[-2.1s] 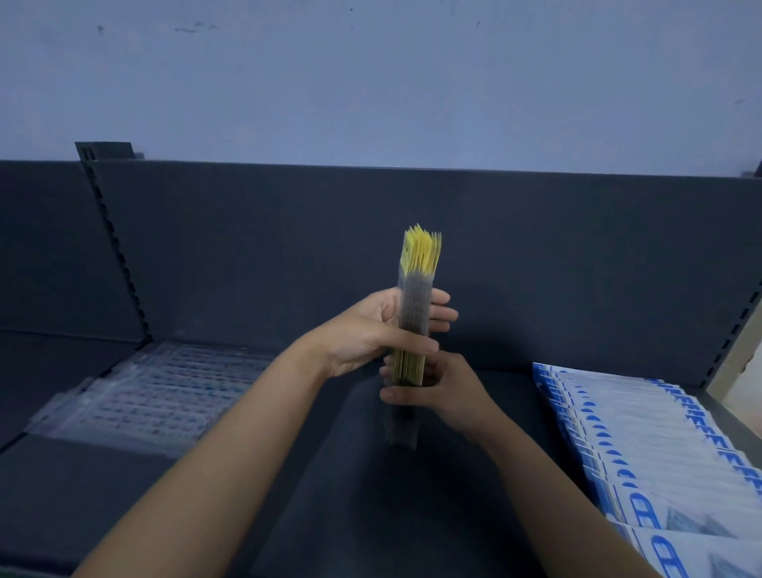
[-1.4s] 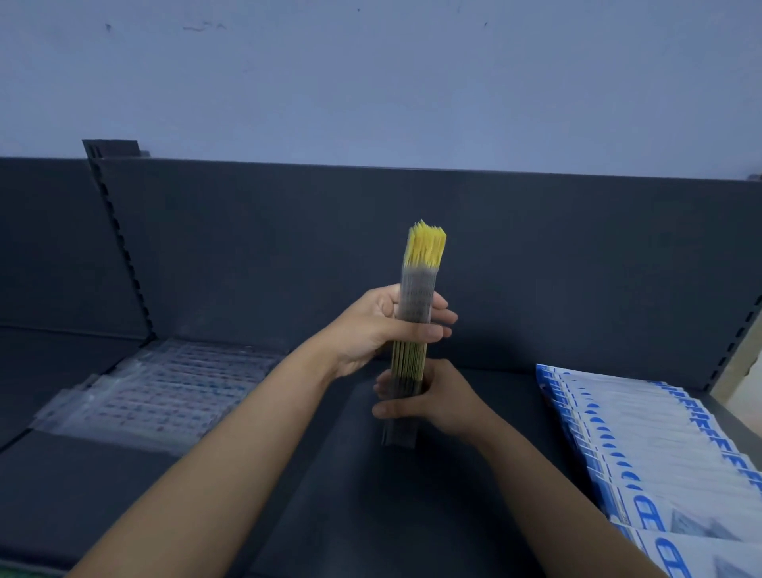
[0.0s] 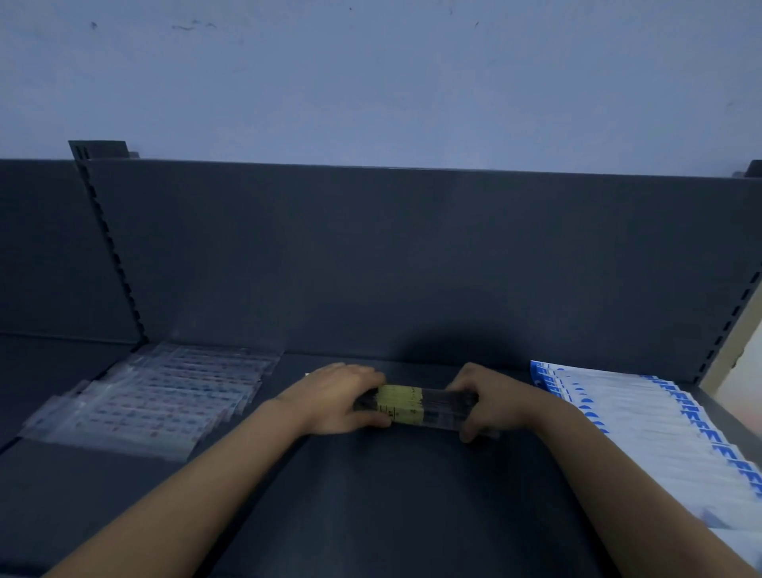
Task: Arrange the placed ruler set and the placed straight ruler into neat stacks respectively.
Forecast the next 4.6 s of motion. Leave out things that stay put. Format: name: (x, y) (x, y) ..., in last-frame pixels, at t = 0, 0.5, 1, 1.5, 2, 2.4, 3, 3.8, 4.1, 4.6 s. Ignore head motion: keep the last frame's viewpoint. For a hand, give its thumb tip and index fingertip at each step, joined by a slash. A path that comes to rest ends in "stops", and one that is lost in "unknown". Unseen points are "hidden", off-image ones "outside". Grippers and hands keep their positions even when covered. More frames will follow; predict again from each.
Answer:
left hand: (392, 419)/(369, 398) (398, 406)/(391, 343) (403, 392)/(399, 362) (401, 380)/(397, 358) (404, 396)/(398, 361) (401, 391)/(375, 354) (392, 400)/(366, 355) (373, 405)/(356, 395) (295, 403)/(287, 406) (102, 442)/(180, 368)
right hand: (460, 437)/(444, 413) (437, 406)/(431, 357) (412, 394)/(423, 364) (417, 382)/(421, 361) (420, 396)/(428, 363) (424, 389)/(441, 358) (427, 400)/(446, 358) (406, 404)/(423, 375) (328, 410)/(344, 411) (150, 450)/(224, 356)

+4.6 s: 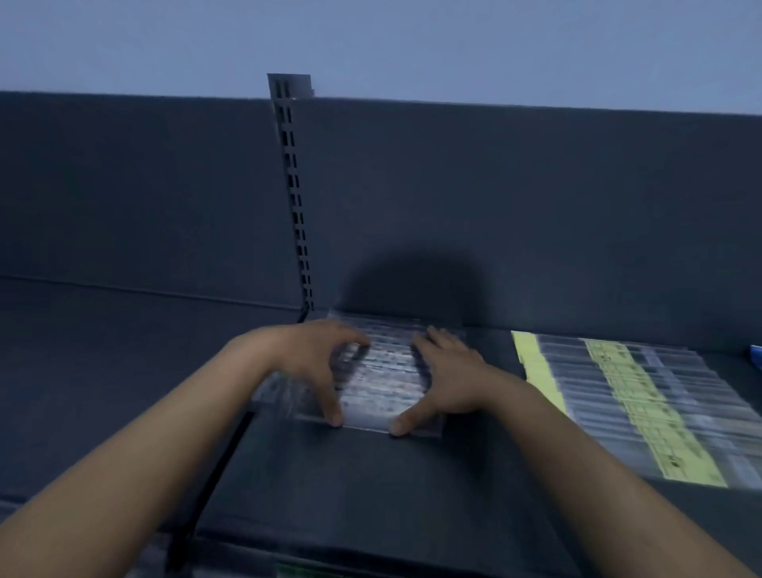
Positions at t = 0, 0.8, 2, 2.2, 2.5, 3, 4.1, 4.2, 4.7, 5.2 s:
bundle of clear plastic-wrapped rulers: (371, 373) (383, 355) (392, 339) (392, 338) (390, 339) (393, 334) (392, 333) (392, 332) (394, 332) (386, 331)
left hand: (343, 421)/(373, 340) (361, 375)/(371, 327) (349, 277)/(355, 309) (344, 272)/(355, 308) (363, 352)/(365, 314) (365, 347)/(365, 318) (365, 347)/(366, 315) (363, 347)/(364, 315) (365, 348)/(366, 316) (325, 261)/(349, 295)
right hand: (393, 430)/(413, 328) (400, 390)/(426, 345) (456, 299)/(443, 307) (460, 291)/(436, 307) (435, 290)/(424, 308) (490, 283)/(442, 297) (499, 288)/(454, 297) (499, 293)/(452, 304) (456, 292)/(436, 308) (452, 300)/(434, 311)

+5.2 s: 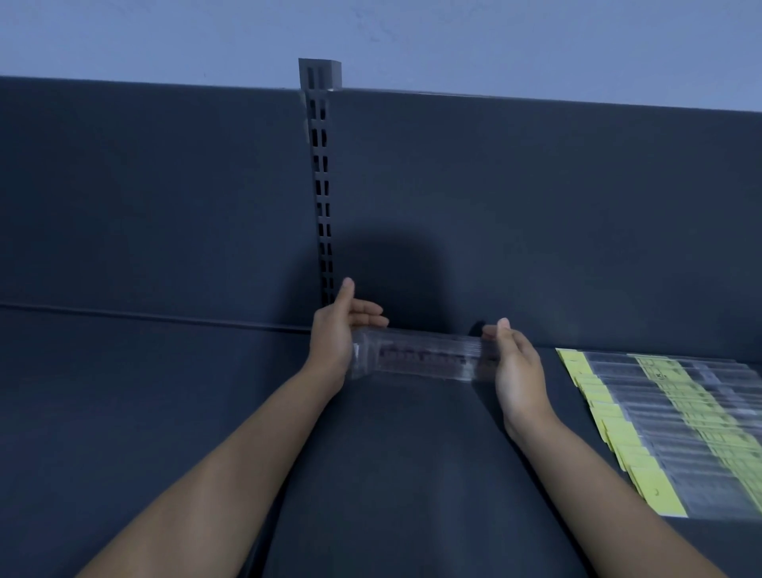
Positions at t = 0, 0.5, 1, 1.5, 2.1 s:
bundle of clear plastic-wrapped rulers: (425, 355) (423, 356) (425, 362) (422, 372) (421, 392)
left hand: (355, 278)/(381, 316) (394, 360)/(393, 329) (403, 354)/(409, 317) (414, 362)/(411, 329) (420, 379)/(401, 331)
right hand: (500, 319)/(478, 331) (505, 318)/(480, 329) (463, 346)/(467, 325) (449, 358)/(452, 334) (446, 380)/(460, 340)

